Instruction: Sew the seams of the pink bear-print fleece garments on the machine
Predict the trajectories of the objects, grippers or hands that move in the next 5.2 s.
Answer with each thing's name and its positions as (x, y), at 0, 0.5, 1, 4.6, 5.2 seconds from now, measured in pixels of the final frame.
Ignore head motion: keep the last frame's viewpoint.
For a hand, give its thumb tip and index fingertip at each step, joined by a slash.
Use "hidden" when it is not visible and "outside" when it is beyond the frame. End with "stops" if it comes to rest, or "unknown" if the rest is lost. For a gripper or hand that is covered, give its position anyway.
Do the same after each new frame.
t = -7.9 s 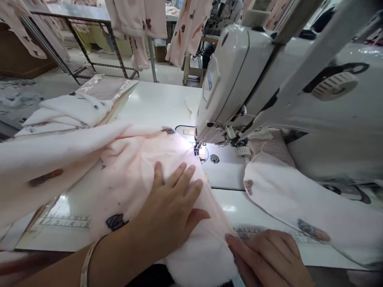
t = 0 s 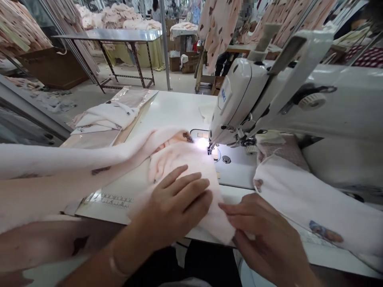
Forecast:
pink bear-print fleece garment: (153, 163) (157, 166) (151, 159) (108, 237) (106, 239)
left hand: (209, 212)/(217, 204) (219, 230)/(220, 199) (212, 210)/(217, 186) (160, 151)/(165, 161) (111, 172)/(122, 178)
right hand: (235, 222)/(229, 223) (235, 238)/(225, 236) unknown

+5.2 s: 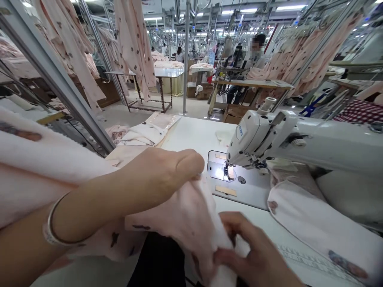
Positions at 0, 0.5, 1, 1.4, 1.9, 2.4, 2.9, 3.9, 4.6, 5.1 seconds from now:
pink bear-print fleece garment: (168, 215) (159, 216) (185, 209) (189, 216) (162, 175) (166, 165) (168, 169) (160, 162) (164, 163) (164, 163)
left hand: (181, 171)/(187, 175) (186, 157)/(190, 160) (211, 168)/(212, 175) (219, 168)/(220, 167) (228, 202)/(230, 182) (226, 186)/(223, 183) (226, 194)/(228, 190) unknown
right hand: (217, 246)/(214, 224) (207, 232)/(203, 191) (245, 242)/(230, 221) (227, 195)/(220, 193) (240, 177)/(241, 181) (244, 182)/(238, 180) (239, 190)/(234, 191) (232, 186)/(235, 189) (228, 197)/(223, 195) (231, 197)/(233, 201)

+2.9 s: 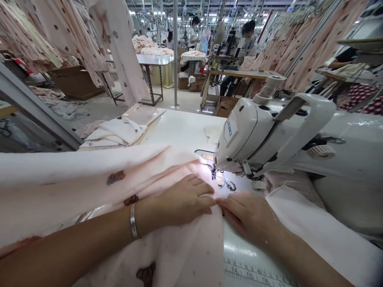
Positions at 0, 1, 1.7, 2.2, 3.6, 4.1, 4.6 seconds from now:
pink bear-print fleece garment: (138, 179) (129, 170) stops
right hand: (226, 203)/(220, 204) (218, 198)/(222, 200) (212, 214)/(207, 210) (215, 214)/(218, 219) (233, 194)/(226, 189) (232, 192)/(228, 187) (226, 199)/(218, 193)

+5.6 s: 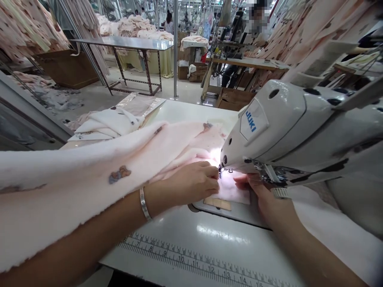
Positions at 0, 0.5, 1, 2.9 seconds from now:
pink bear-print fleece garment: (127, 169) (127, 169) (127, 190) (120, 188)
left hand: (218, 186)/(211, 196) (221, 180)/(215, 183) (191, 206)/(201, 195) (71, 157)/(79, 147)
right hand: (249, 176)/(232, 175) (236, 184)/(231, 175) (235, 195)/(225, 187) (297, 271)/(282, 224)

